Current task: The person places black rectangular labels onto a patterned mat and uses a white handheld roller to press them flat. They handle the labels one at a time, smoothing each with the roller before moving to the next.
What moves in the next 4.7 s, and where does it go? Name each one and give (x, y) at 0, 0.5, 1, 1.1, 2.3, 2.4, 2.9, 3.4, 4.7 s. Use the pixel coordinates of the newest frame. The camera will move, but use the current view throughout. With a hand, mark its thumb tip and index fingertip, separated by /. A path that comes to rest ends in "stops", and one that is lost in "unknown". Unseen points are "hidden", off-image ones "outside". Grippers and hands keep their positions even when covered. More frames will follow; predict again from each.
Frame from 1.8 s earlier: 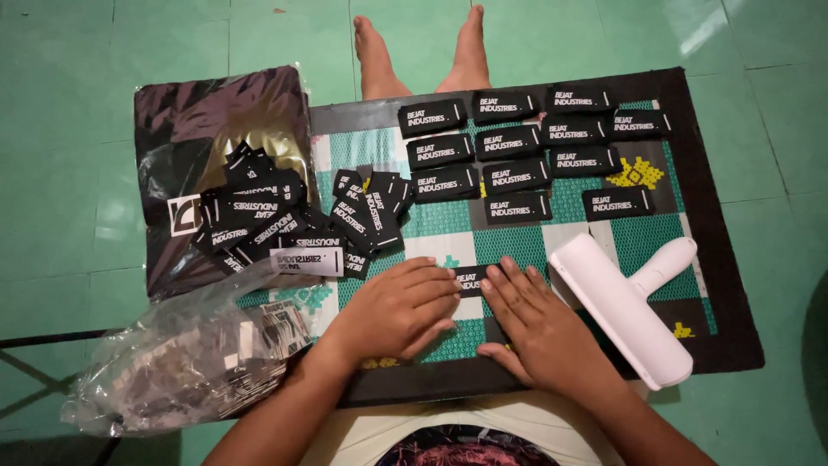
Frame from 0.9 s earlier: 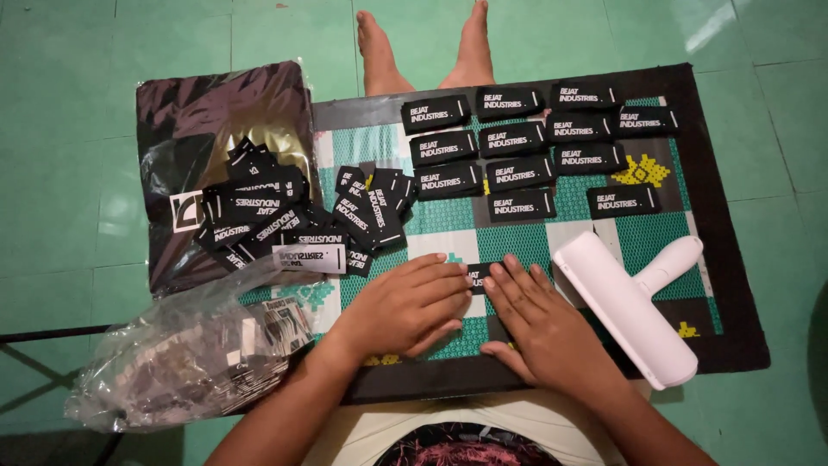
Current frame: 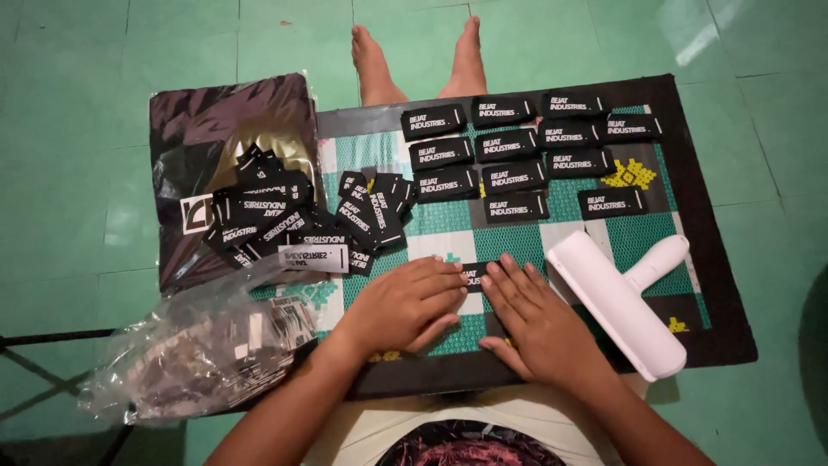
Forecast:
white handheld roller: (620, 303) (620, 303) (620, 303) (620, 303) (619, 303) (617, 305) (588, 299) (520, 288) (518, 294)
right hand: (479, 342)/(482, 280) (480, 340)/(480, 281) (480, 336)/(479, 280) (481, 337)/(481, 280) (643, 294)/(610, 248) (639, 300)/(611, 260) (628, 307)/(602, 261) (577, 296)/(518, 272) (491, 315)/(487, 246)

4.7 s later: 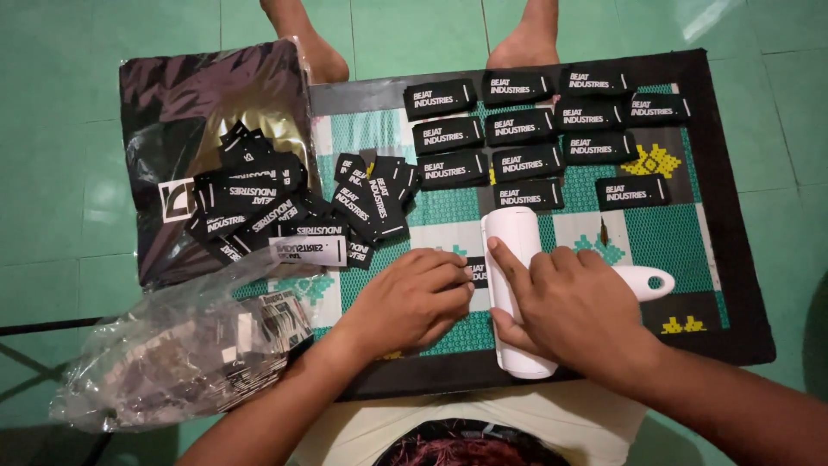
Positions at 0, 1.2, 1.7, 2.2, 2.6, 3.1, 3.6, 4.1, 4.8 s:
white handheld roller: (524, 291) (576, 290) (519, 292) (518, 292) (526, 291) (545, 292) (588, 288) (515, 294) (533, 294)
right hand: (495, 313)/(493, 239) (550, 314)/(551, 236) (501, 307)/(497, 238) (491, 312)/(487, 239) (501, 311)/(496, 239) (514, 313)/(516, 238) (569, 305)/(569, 232) (496, 308)/(491, 238) (505, 313)/(502, 240)

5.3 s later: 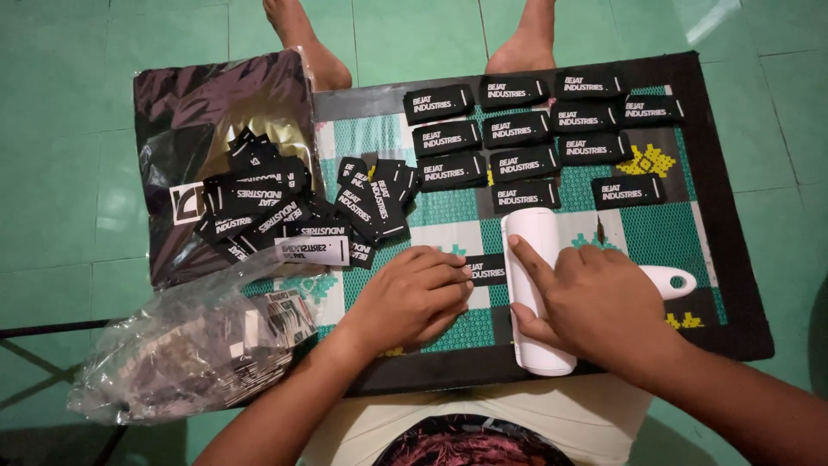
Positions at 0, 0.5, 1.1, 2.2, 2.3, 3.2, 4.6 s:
white handheld roller: (542, 290) (568, 289) (517, 303) (539, 302) (543, 301) (574, 294) (549, 299)
left hand: (470, 304)/(470, 291) (469, 306)/(470, 292) (470, 303)/(466, 295) (469, 304)/(463, 298) (470, 303)/(462, 299) (468, 304)/(470, 292) (469, 321)/(464, 299)
right hand: (515, 310)/(514, 238) (542, 311)/(541, 237) (501, 320)/(486, 252) (514, 318)/(508, 251) (517, 316)/(512, 249) (551, 313)/(553, 239) (524, 317)/(521, 244)

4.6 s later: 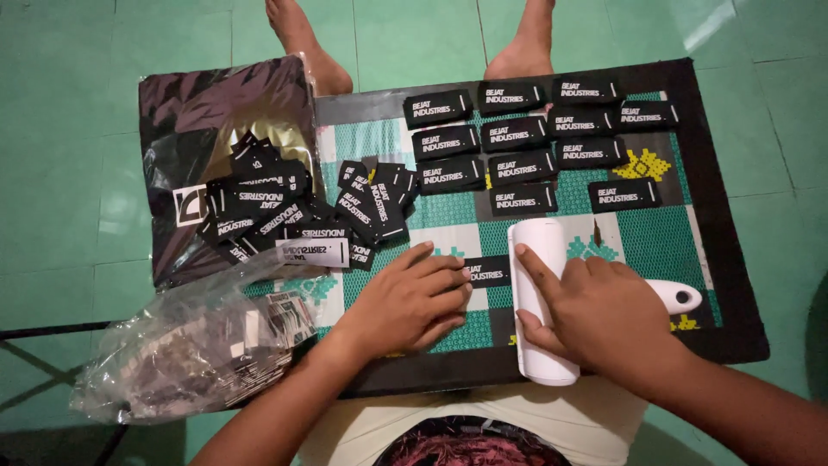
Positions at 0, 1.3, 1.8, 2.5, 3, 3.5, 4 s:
white handheld roller: (547, 300) (513, 297) (513, 298) (547, 294) (575, 293) (517, 298) (522, 297)
left hand: (467, 322)/(462, 301) (458, 351)/(469, 290) (461, 347)/(472, 286) stops
right hand: (522, 318)/(520, 247) (489, 307)/(478, 248) (485, 307)/(478, 248) (524, 303)/(517, 245) (552, 309)/(546, 244) (498, 305)/(488, 248) (496, 302)/(489, 247)

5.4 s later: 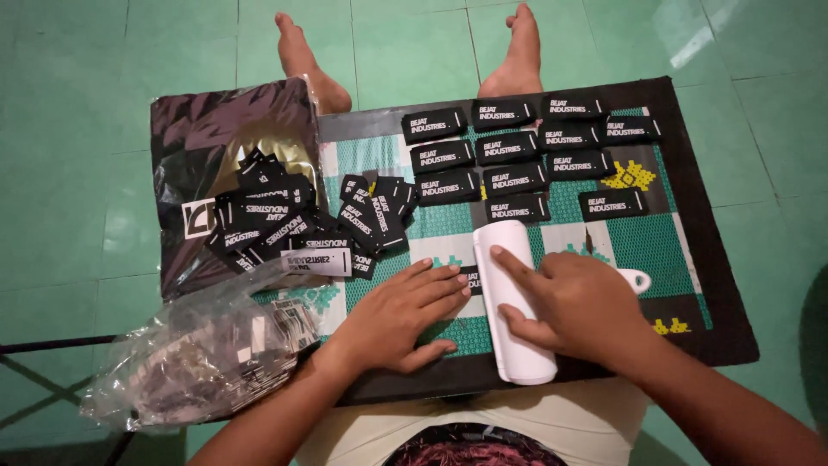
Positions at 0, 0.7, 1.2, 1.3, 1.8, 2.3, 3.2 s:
white handheld roller: (519, 300) (520, 302) (545, 301) (550, 300) (558, 298) (514, 303) (558, 299)
right hand: (506, 307)/(492, 252) (495, 308)/(487, 254) (518, 306)/(514, 255) (527, 306)/(521, 254) (539, 313)/(531, 243) (493, 309)/(481, 253) (534, 307)/(525, 252)

